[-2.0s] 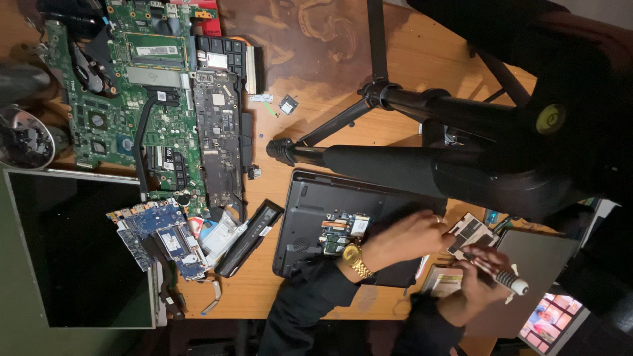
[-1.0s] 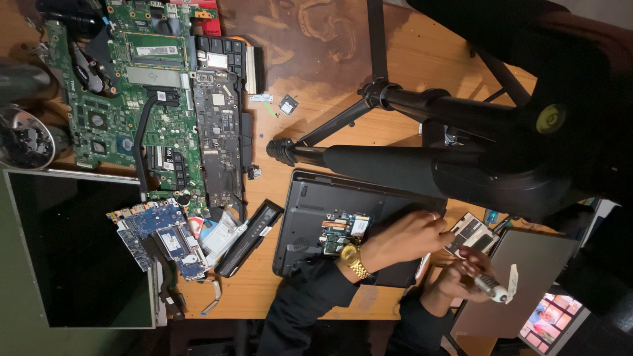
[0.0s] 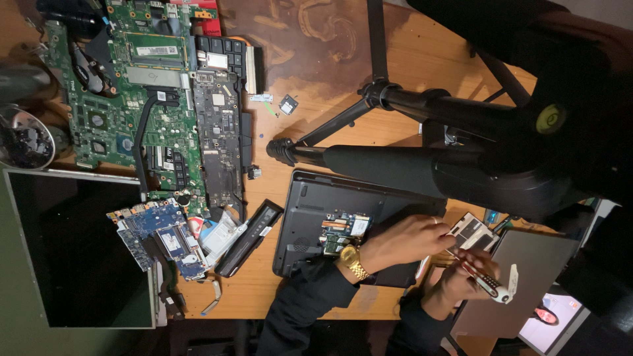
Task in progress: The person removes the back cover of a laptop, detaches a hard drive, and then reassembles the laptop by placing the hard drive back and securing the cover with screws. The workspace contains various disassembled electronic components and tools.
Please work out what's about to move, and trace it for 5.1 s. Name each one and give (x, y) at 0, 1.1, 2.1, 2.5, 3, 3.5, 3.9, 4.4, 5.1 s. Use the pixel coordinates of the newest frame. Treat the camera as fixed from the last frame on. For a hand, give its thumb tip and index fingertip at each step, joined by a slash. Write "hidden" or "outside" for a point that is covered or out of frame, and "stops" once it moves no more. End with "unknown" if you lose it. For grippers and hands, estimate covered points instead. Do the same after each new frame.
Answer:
right hand: (465, 268)/(472, 258) (459, 267)/(476, 254) (459, 259)/(476, 259) (463, 262)/(477, 257) (456, 267)/(471, 260) (457, 263)/(465, 258) (458, 264)/(482, 265) (457, 261)/(464, 259) (467, 268)/(485, 268)

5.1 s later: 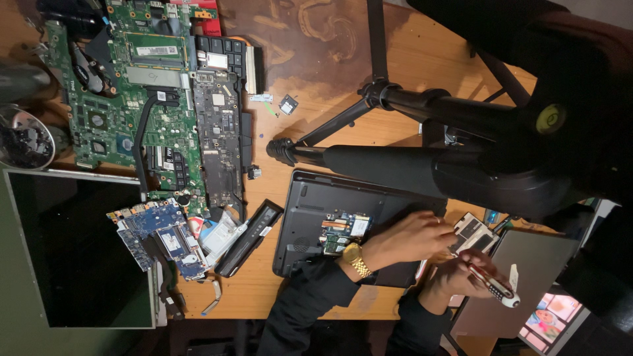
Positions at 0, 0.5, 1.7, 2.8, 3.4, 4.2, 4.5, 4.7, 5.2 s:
screwdriver with white cap and dotted grip: (492, 284) (492, 287) (490, 285) (486, 284) (478, 291) (486, 286) (543, 328) (577, 338) (495, 247)
left hand: (442, 249)/(452, 240) (440, 252)/(449, 244) (448, 252)/(451, 247) (451, 254)/(451, 245) (449, 267)/(449, 248) (445, 255)/(449, 243) (450, 238)/(452, 233) (412, 192)/(408, 190) (427, 214)/(433, 204)
right hand: (467, 268)/(485, 269) (461, 269)/(485, 269) (473, 277)/(483, 267) (471, 262)/(475, 259) (454, 266)/(460, 263) (457, 268)/(464, 258) (511, 310)/(525, 292) (554, 328)/(573, 315) (485, 265)/(501, 267)

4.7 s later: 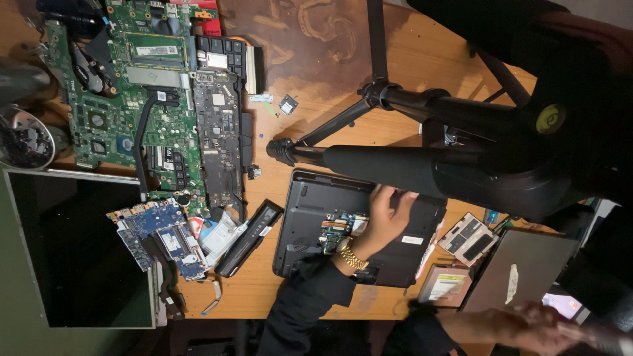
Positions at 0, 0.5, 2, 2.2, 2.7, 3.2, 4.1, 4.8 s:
screwdriver with white cap and dotted grip: (579, 338) (497, 247) stops
thin metal pry tool: hidden hidden (459, 291) (462, 286) (469, 256) (482, 248) (463, 252) (472, 240)
left hand: (412, 193)/(408, 190) (427, 214)/(434, 204) (424, 212)/(435, 199) (423, 212)/(435, 199) (424, 212)/(435, 198) (425, 212)/(436, 198) (423, 212)/(435, 201) (428, 214)/(435, 202)
right hand: (555, 329)/(574, 315) (486, 265)/(502, 267) (471, 313)/(467, 303) (469, 294)/(463, 288) (473, 255)/(463, 258) (494, 251)/(488, 247) (460, 252)/(459, 246) (476, 241)/(464, 237)

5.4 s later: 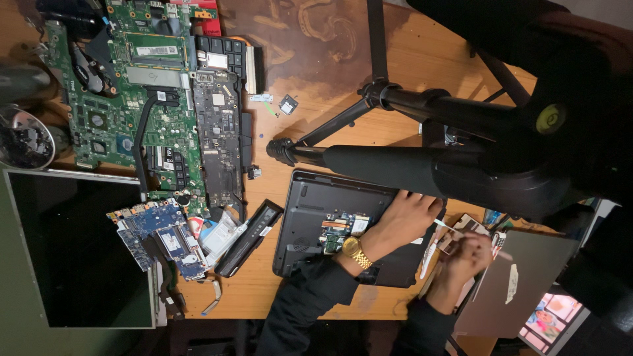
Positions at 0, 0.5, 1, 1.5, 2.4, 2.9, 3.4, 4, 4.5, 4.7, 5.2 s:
thin metal pry tool: (472, 239) (462, 229) (462, 228) (482, 237) (462, 244) (453, 247) (443, 247) hidden hidden hidden hidden
black plastic drive bay cover: hidden (417, 213) (417, 213) (427, 225) (339, 225) (331, 205) (335, 202) stops
left hand: (427, 214)/(436, 201) (424, 214)/(438, 202) (429, 218)/(445, 207) (451, 258)/(454, 212) (338, 222)/(339, 220) (311, 195)/(314, 190) (341, 225)/(333, 198) stops
right hand: (473, 238)/(462, 239) (476, 227)/(462, 227) (471, 225)/(464, 232) (504, 241)/(493, 240) (468, 241)/(461, 253) (443, 238)/(450, 245) (432, 232)/(439, 224) (422, 215)/(430, 217) (426, 212)/(430, 223) stops

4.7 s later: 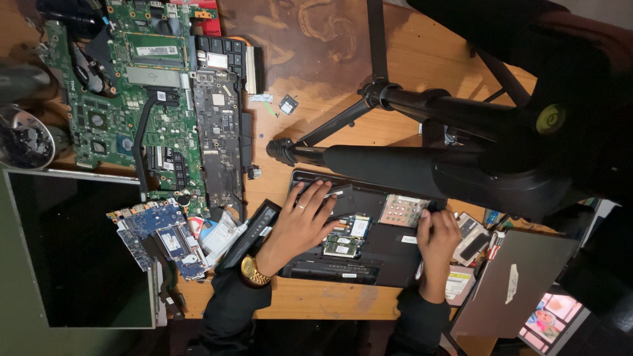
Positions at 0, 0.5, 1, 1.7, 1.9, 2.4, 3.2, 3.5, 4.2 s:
hard drive in perforated metal caddy: (405, 212) (407, 213) (415, 219) (445, 228) (453, 237) (432, 246) (457, 224) (457, 224) (451, 229)
right hand: (427, 212)/(430, 223) (430, 212)/(430, 221) (444, 226)/(437, 227) (458, 238)/(477, 223) (445, 245)/(465, 253) (431, 255)/(446, 258) (464, 236)/(467, 239) (463, 236)/(467, 237) (449, 233)/(457, 227)

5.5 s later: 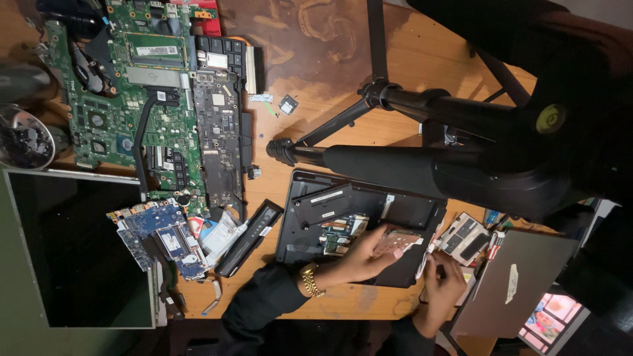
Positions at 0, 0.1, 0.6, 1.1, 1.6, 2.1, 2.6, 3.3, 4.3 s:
hard drive in perforated metal caddy: (398, 243) (397, 243) (400, 247) (400, 247) (399, 246) (401, 247) (404, 250) (404, 261) (402, 262)
pink and white toothbrush: (429, 251) (430, 250) (440, 251) (438, 245) (448, 252) (443, 270) (431, 263) (437, 265) (440, 265)
left hand: (400, 255)/(404, 237) (401, 256)/(403, 240) (402, 256)/(403, 245) (401, 258)/(402, 245) (398, 258)/(401, 245) (403, 255)/(415, 237) (404, 266)/(418, 246) (408, 271)/(424, 256) (402, 274)/(419, 260)
right hand: (430, 257)/(434, 258) (429, 253)/(433, 256) (433, 257)/(438, 256) (433, 255)/(439, 256) (439, 257)/(444, 257) (451, 267)/(458, 255) (443, 268)/(439, 254) (449, 267)/(447, 257) (444, 262)/(445, 254)

